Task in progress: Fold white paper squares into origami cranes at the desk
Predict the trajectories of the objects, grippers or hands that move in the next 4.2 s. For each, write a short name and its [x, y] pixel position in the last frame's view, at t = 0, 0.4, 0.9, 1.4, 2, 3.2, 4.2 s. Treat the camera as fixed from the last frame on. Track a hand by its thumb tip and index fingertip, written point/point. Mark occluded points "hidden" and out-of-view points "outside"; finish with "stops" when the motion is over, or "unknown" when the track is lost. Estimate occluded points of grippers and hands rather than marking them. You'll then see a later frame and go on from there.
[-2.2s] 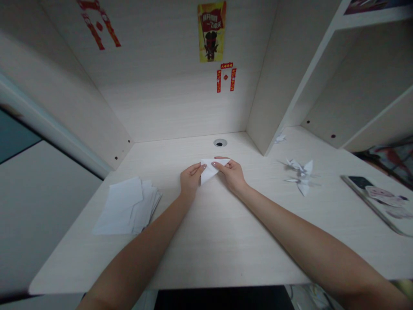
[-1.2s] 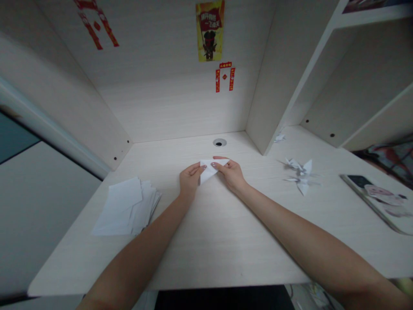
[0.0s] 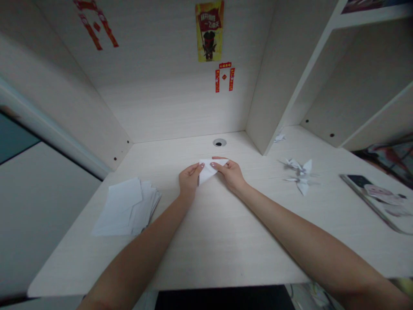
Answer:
right hand: [213, 164]/[213, 159] [211, 165]/[212, 168] [220, 156]/[219, 160] [222, 156]/[224, 156] [224, 155]/[227, 156] [207, 168]/[213, 175] [214, 162]/[215, 167]

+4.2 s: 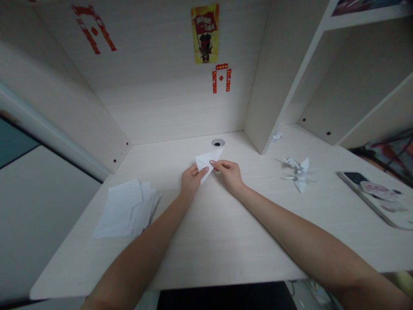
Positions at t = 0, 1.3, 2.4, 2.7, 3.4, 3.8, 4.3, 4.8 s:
white paper square: [206, 162] [204, 163] [204, 163] [204, 164] [199, 164] [197, 162] [190, 160] [195, 161]
left hand: [210, 169]/[207, 165] [206, 166]/[206, 164] [202, 165]/[203, 168] [204, 165]/[205, 170] [199, 163]/[201, 169] [198, 163]/[200, 168] [190, 160]/[194, 162] [195, 162]/[197, 164]
right hand: [213, 162]/[213, 167] [210, 166]/[211, 174] [203, 173]/[208, 182] [204, 172]/[210, 182] [200, 180]/[204, 189] [199, 183]/[202, 190] [198, 185]/[207, 195] [199, 182]/[203, 189]

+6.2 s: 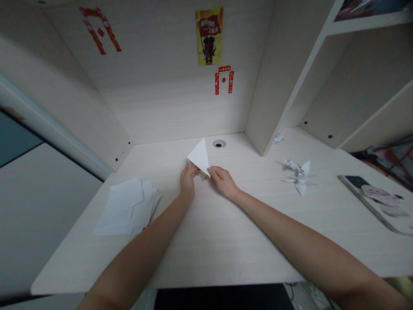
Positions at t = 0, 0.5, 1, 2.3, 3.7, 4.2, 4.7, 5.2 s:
white paper square: [200, 156] [200, 156] [209, 161] [205, 164] [214, 162] [213, 165] stops
left hand: [190, 160]/[199, 160] [201, 165]/[205, 166] [206, 167]/[208, 163] [197, 164]/[199, 161] [199, 164]/[204, 163] [210, 168]/[207, 165] [209, 167]/[208, 167] [209, 166]/[209, 169]
right hand: [209, 169]/[208, 179] [206, 170]/[206, 177] [210, 168]/[209, 164] [222, 162]/[214, 162] [222, 161]/[227, 166] [219, 163]/[225, 154] [219, 162]/[218, 167] [219, 162]/[220, 169]

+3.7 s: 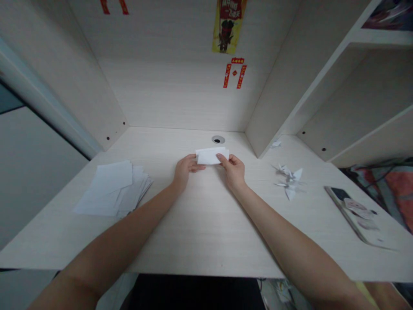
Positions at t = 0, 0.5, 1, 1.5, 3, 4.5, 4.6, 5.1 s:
left hand: [195, 156]/[201, 155] [207, 161]/[203, 158] [205, 159]/[204, 160] [206, 159]/[205, 163] [206, 161]/[205, 160] [211, 164]/[209, 166] [211, 164]/[210, 166] [209, 161]/[207, 160]
right hand: [219, 156]/[223, 162] [216, 158]/[223, 150] [216, 157]/[214, 161] [217, 156]/[216, 164] [213, 158]/[213, 163] [225, 153]/[223, 163] [225, 153]/[223, 163] [235, 148]/[227, 153]

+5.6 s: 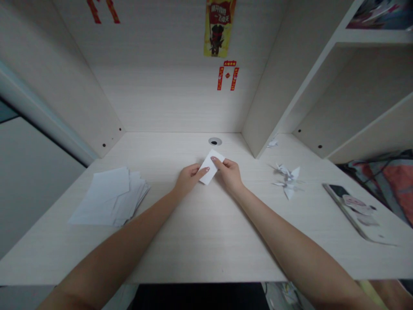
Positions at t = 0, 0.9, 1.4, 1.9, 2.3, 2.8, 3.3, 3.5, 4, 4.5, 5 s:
white paper square: [210, 167] [205, 170] [206, 170] [202, 167] [198, 170] [192, 168] [190, 166] [190, 166] [190, 166] [200, 156] [206, 160]
left hand: [208, 170]/[208, 173] [205, 167]/[206, 170] [205, 168]/[206, 168] [202, 164]/[202, 166] [202, 164]/[202, 167] [196, 159]/[197, 162] [194, 158]/[196, 161] [193, 158]/[195, 161] [193, 157]/[195, 160] [198, 161]/[202, 168] [206, 166]/[205, 157]
right hand: [213, 159]/[212, 165] [209, 163]/[211, 172] [209, 163]/[209, 168] [207, 165]/[207, 171] [202, 170]/[206, 178] [198, 176]/[204, 185] [197, 177]/[206, 185] [197, 177]/[205, 185] [201, 175]/[204, 183] [206, 167]/[206, 156] [207, 165]/[202, 162]

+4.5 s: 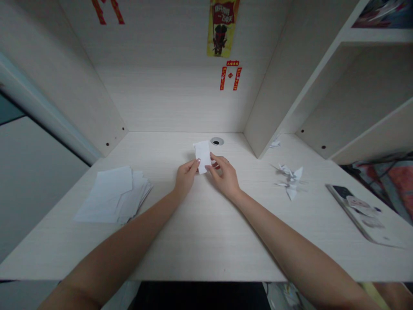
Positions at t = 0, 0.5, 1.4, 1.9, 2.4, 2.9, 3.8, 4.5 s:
white paper square: [203, 156] [209, 160] [206, 161] [201, 158] [204, 159] [207, 156] [210, 163] [207, 171]
left hand: [201, 161]/[205, 167] [208, 166]/[208, 157] [200, 161]/[203, 161] [195, 156]/[197, 156] [197, 158]/[200, 159] [198, 162]/[199, 164] [197, 158]/[203, 162] [207, 166]/[206, 159]
right hand: [209, 167]/[208, 155] [209, 165]/[204, 161] [220, 158]/[216, 166] [220, 163]/[212, 159] [212, 167]/[213, 161] [214, 163]/[218, 164] [214, 162]/[219, 156] [215, 161]/[213, 157]

